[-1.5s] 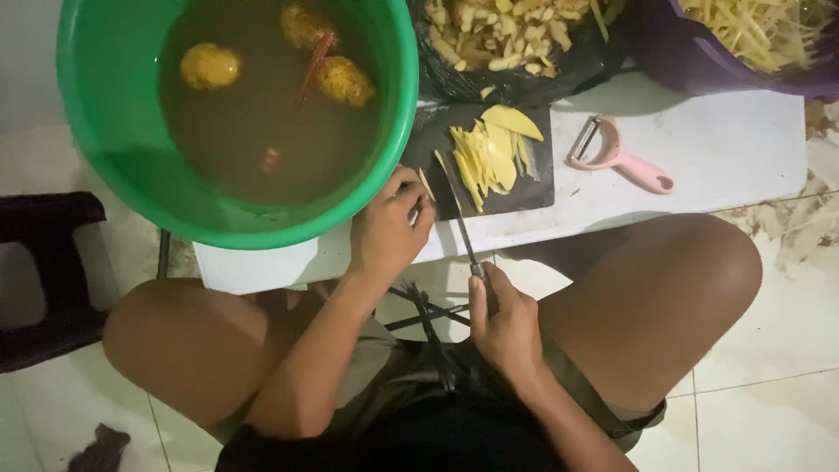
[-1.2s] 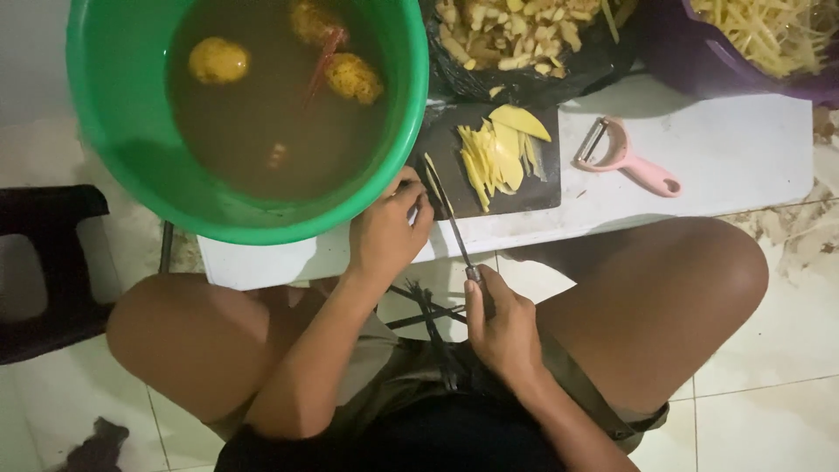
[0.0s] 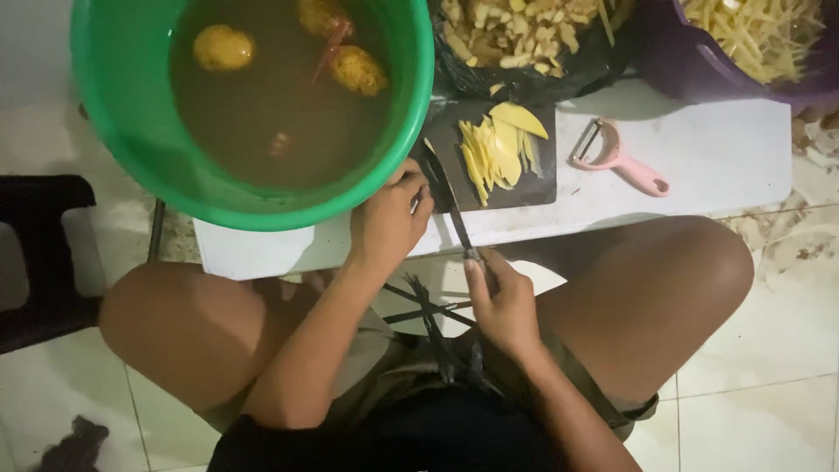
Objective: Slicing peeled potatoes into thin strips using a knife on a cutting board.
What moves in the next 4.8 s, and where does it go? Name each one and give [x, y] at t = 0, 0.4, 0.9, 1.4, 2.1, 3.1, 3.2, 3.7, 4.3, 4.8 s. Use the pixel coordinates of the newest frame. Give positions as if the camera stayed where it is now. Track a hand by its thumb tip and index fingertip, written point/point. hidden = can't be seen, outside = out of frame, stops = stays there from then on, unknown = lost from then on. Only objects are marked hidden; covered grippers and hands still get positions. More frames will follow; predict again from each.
kitchen knife: [458, 219] [478, 210] [477, 217] [497, 216] [491, 212] [607, 217] [605, 219] [502, 225] [505, 210] [510, 201]
peeled potato slice: [433, 173] [458, 157] hidden hidden hidden hidden hidden hidden hidden hidden
half-oval potato slice: [519, 118] [519, 118] [519, 118] [519, 118] [519, 118] [555, 141] [548, 145] [463, 185] [456, 167] [460, 167]
pile of potato strips: [490, 156] [490, 156] [485, 156] [492, 156] [493, 151] [515, 163] [515, 163] [515, 163] [515, 163] [515, 140]
left hand: [426, 190]/[425, 185] [435, 195]/[441, 180] [484, 211]/[463, 174] [466, 193]/[464, 148] [453, 182]/[448, 136] [539, 124]/[547, 131] [530, 143]/[540, 137] [456, 198]/[447, 192] [453, 171]/[443, 149] [452, 171]/[446, 147]
right hand: [469, 267]/[472, 253] [482, 260]/[494, 238] [479, 263]/[492, 241] [510, 263]/[497, 248] [509, 255]/[497, 243] [608, 267]/[586, 247] [611, 266]/[587, 248] [511, 267]/[508, 254] [517, 244]/[518, 232] [526, 241]/[507, 235]

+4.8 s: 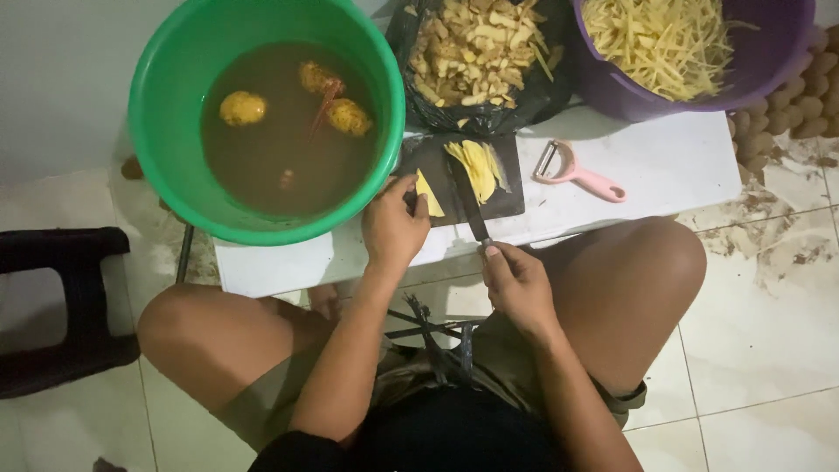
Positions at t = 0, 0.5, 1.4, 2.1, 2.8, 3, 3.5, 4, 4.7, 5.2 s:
kitchen knife: [476, 220] [481, 217] [485, 232] [449, 241] [442, 246] [443, 248] stops
left hand: [422, 199]/[416, 180] [424, 202]/[425, 192] [498, 202]/[476, 182] [417, 212]/[425, 206] [416, 208]/[420, 207] [416, 210]/[420, 208] [417, 208]/[421, 205] [412, 214]/[417, 210] stops
right hand: [493, 253]/[478, 251] [499, 251]/[482, 249] [493, 263]/[495, 248] [464, 274]/[463, 263] [457, 277]/[459, 265] [460, 280]/[461, 268] [462, 283]/[465, 273] [466, 287]/[466, 276] [458, 288]/[458, 276] [462, 288]/[464, 276]

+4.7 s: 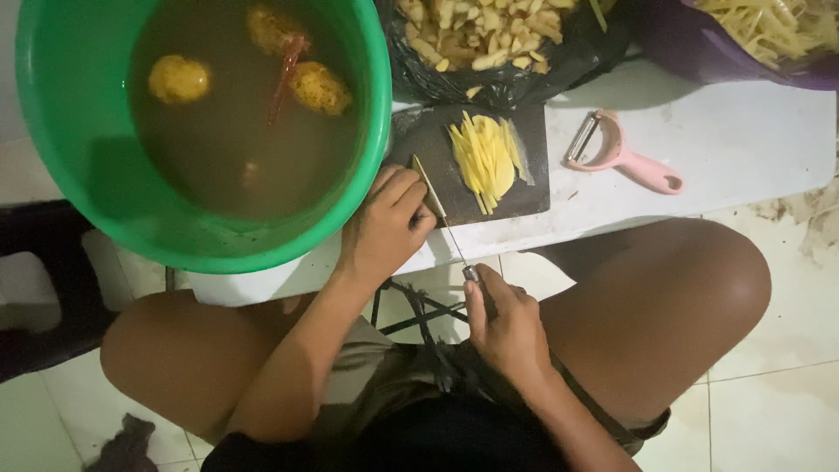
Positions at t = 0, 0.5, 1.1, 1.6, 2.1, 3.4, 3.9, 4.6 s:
kitchen knife: [455, 241] [461, 241] [456, 242] [452, 243] [451, 239] [448, 239] [476, 253] [453, 245]
right hand: [473, 286]/[473, 267] [478, 286]/[481, 267] [473, 288]/[473, 268] [465, 286]/[471, 268] [466, 280]/[472, 263] [461, 283]/[466, 265] [488, 300]/[487, 280] [469, 293]/[470, 276]

